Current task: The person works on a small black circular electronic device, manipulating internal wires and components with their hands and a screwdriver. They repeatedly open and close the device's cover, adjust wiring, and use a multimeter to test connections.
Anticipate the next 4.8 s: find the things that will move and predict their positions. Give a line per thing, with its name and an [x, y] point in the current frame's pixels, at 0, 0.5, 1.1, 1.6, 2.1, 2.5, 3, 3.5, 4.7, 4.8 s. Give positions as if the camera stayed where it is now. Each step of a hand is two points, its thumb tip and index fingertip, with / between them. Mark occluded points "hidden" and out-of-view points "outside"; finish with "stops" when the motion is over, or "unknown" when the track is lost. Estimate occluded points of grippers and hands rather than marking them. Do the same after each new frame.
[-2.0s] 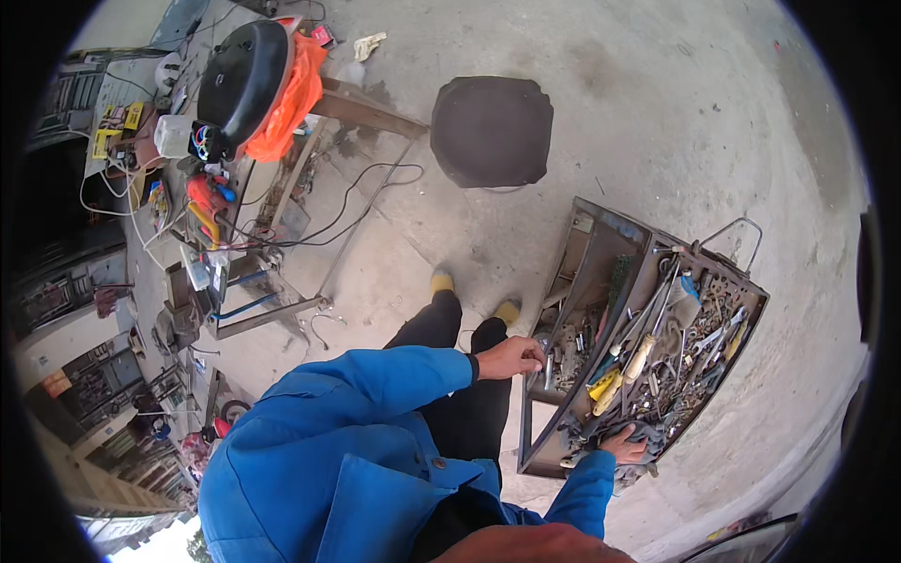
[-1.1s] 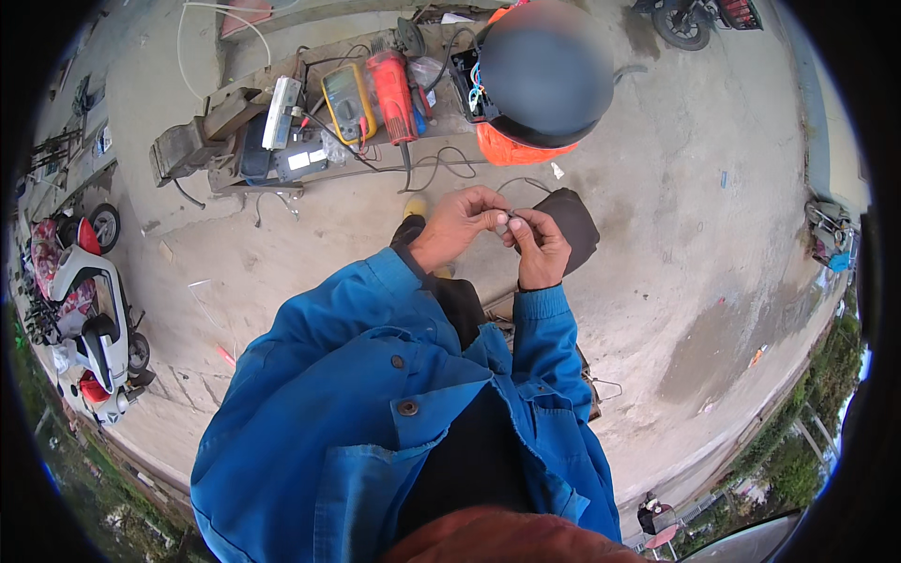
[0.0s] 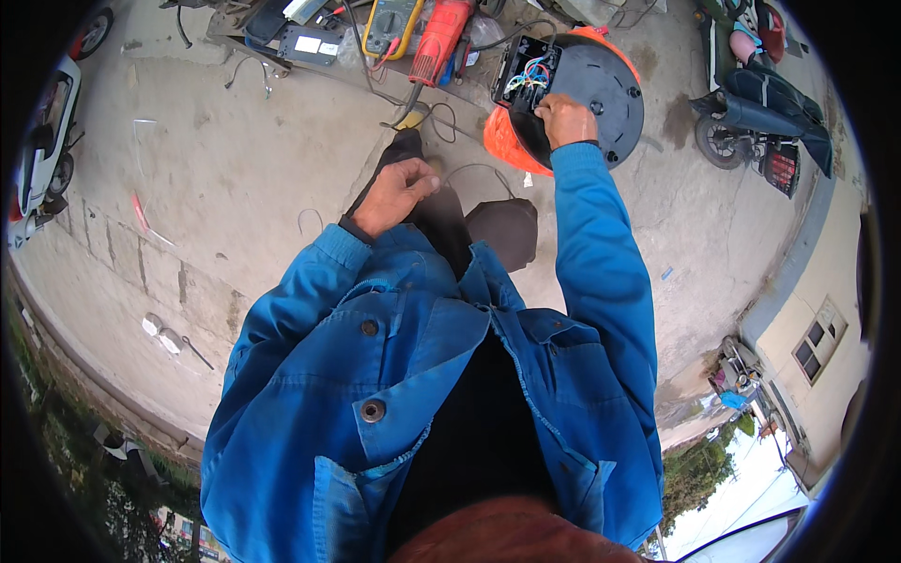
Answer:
small metal screwdriver bit: hidden [541, 110] [538, 114] [545, 116] [544, 117] [547, 121] [543, 135] [573, 165] [419, 41] [407, 41]
left hand: [434, 180]/[436, 182] [446, 165]/[445, 167] [453, 152]/[452, 155] [462, 151]/[461, 154] [458, 146]/[455, 151] [484, 138]/[485, 131] [535, 133]/[536, 128] [569, 165]/[566, 161] [399, 102]/[410, 104] [392, 104]/[403, 105]
right hand: [540, 108]/[546, 108] [544, 110]/[546, 107] [540, 112]/[544, 112] [547, 115]/[550, 114] [546, 114]/[550, 116] [554, 125]/[550, 123] [549, 143]/[547, 132] [583, 168]/[580, 161] [420, 43]/[423, 37] [410, 43]/[413, 37]

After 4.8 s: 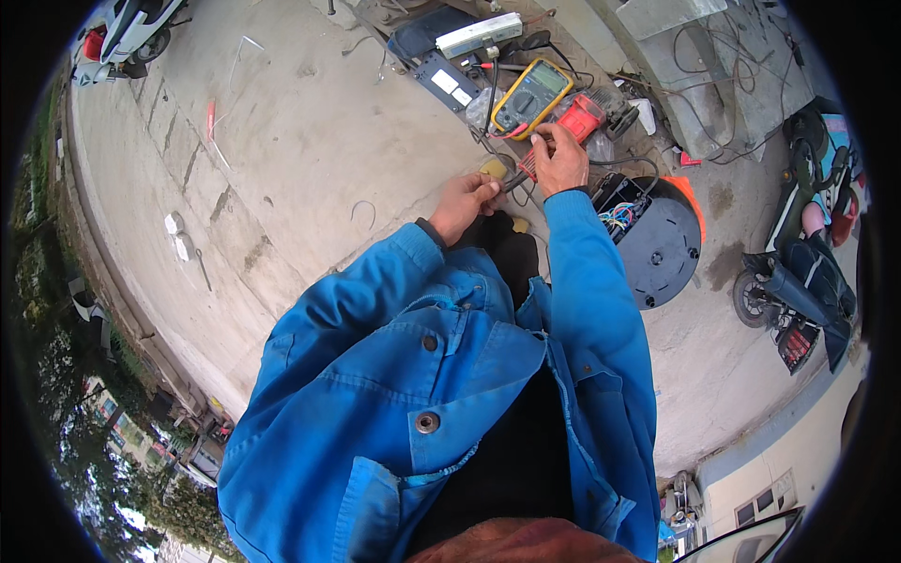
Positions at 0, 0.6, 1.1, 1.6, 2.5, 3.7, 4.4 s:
small metal screwdriver bit: [535, 134] outside outside [493, 3] [488, 0] outside outside
left hand: [496, 184]/[504, 188] [434, 181]/[444, 183] [418, 189]/[428, 188] [425, 186]/[435, 186] stops
right hand: [536, 137]/[541, 132] outside outside outside [485, 0]/outside outside outside

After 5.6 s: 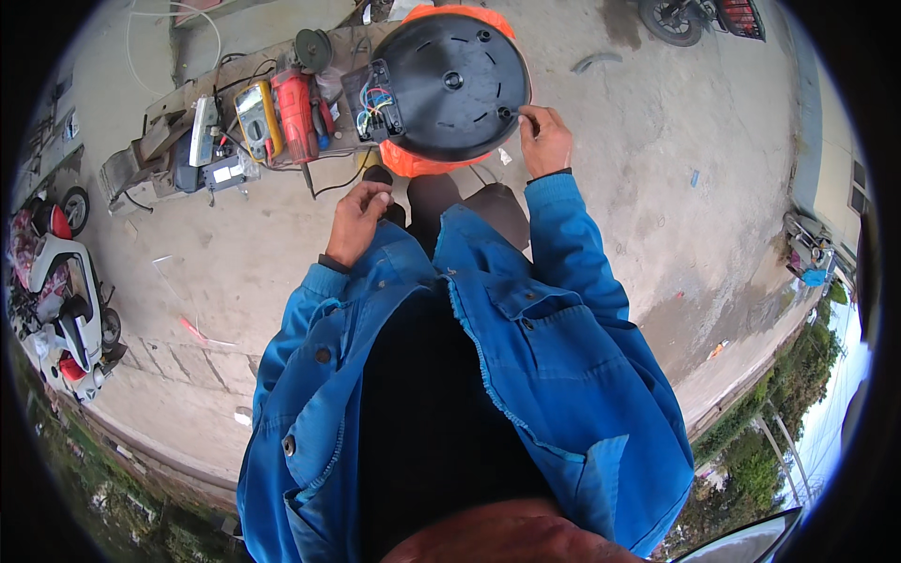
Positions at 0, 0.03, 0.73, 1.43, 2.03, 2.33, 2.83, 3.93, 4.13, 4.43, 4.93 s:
small metal screwdriver bit: [514, 114] [513, 113] [502, 114] [513, 112] [504, 79] [491, 33] [486, 37] stops
left hand: [383, 195]/[387, 189] [383, 197]/[388, 191] [385, 199]/[389, 192] [396, 182]/[398, 173] [455, 130]/[454, 129] [435, 145]/[433, 142] [425, 144]/[423, 143] [426, 150]/[424, 146] [428, 150]/[427, 146] [428, 148]/[428, 143] [431, 144]/[438, 141]
right hand: [524, 119]/[524, 112] [523, 118]/[523, 111] [506, 113]/[509, 108] [520, 115]/[521, 108] [511, 79]/[510, 73] [498, 34]/[497, 27] [489, 35]/[491, 31] stops

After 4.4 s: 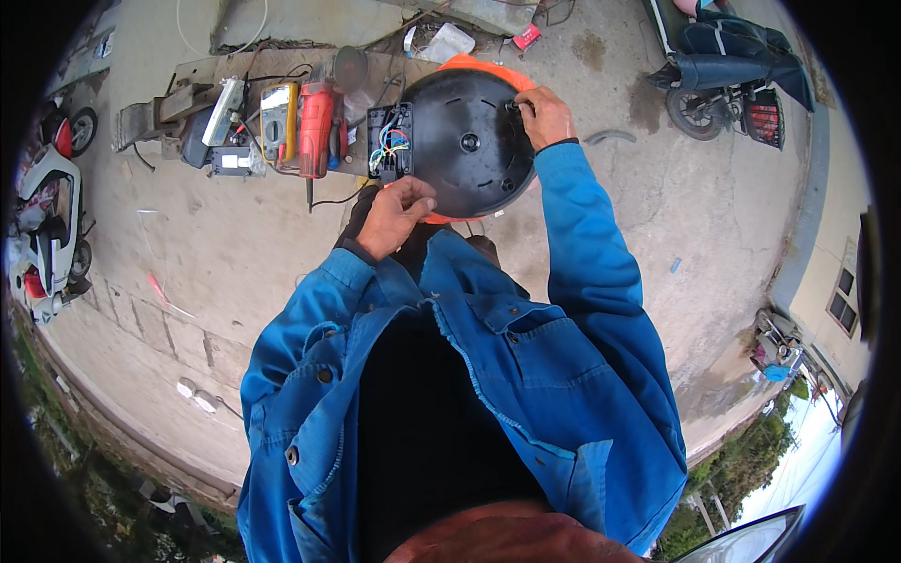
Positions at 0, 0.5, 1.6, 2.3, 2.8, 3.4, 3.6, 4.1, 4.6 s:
small metal screwdriver bit: [515, 104] [512, 105] [516, 105] [514, 106] [512, 106] [525, 104] [485, 129] [422, 126] [417, 115]
left hand: [430, 202]/[431, 196] [434, 199]/[440, 197] [408, 195]/[416, 191] [412, 195]/[419, 192] [413, 196]/[420, 193] [414, 193]/[423, 191] [419, 167]/[433, 169] [386, 180]/[391, 182] [360, 189]/[366, 192]
right hand: [522, 105]/[520, 99] [518, 107]/[517, 101] [513, 108]/[519, 99] [517, 110]/[519, 101] [517, 109]/[515, 103] [529, 109]/[526, 101] [494, 132]/[492, 123] [429, 131]/[430, 126] [420, 111]/[420, 105]

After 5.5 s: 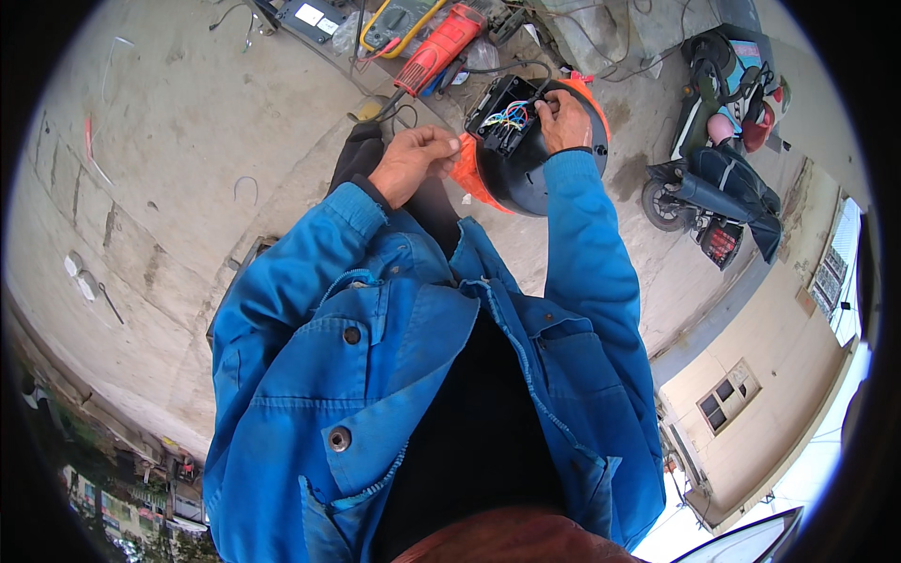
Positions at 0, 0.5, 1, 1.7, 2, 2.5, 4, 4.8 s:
small metal screwdriver bit: [538, 101] [538, 102] [541, 106] [502, 155] [514, 154] [508, 147] [516, 142] [504, 145]
left hand: [456, 144]/[456, 147] [459, 143]/[460, 149] [461, 146]/[465, 146] [489, 152]/[492, 156] [462, 158]/[470, 159] stops
right hand: [543, 105]/[545, 100] [543, 104]/[544, 99] [545, 106]/[545, 100] [511, 161]/[513, 152] [520, 160]/[522, 154] [512, 149]/[513, 148] [515, 146]/[518, 143] [512, 146]/[508, 138]

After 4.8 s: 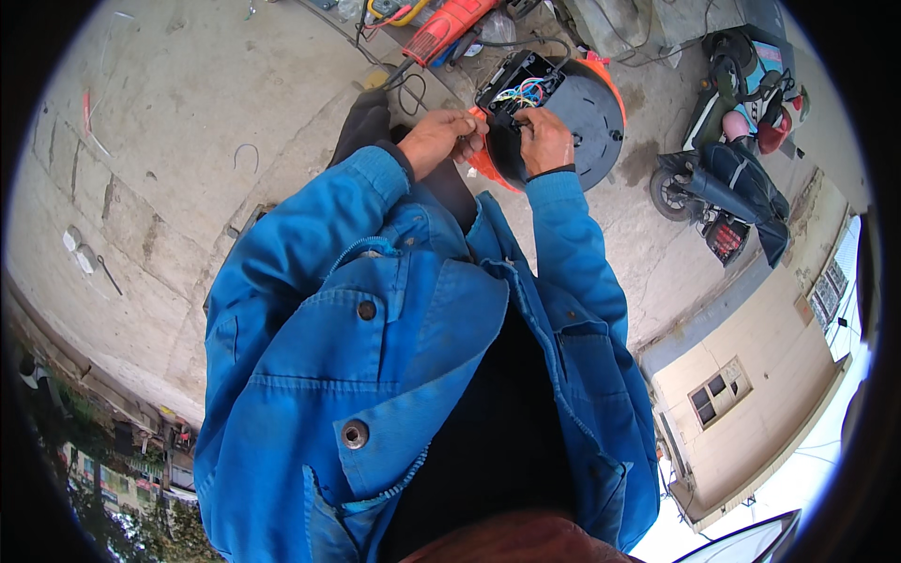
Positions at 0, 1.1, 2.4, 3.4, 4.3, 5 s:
small metal screwdriver bit: [517, 122] [523, 126] [432, 265] hidden hidden hidden
left hand: [469, 130]/[484, 133] [474, 129]/[488, 133] [442, 218]/[445, 216] [425, 297]/[411, 296] [403, 277]/[392, 274] [388, 274]/[377, 268]
right hand: [525, 125]/[521, 116] [530, 134]/[529, 123] [436, 267]/[434, 261] [306, 327]/[307, 328] [304, 327]/[306, 332] [340, 341]/[348, 343]

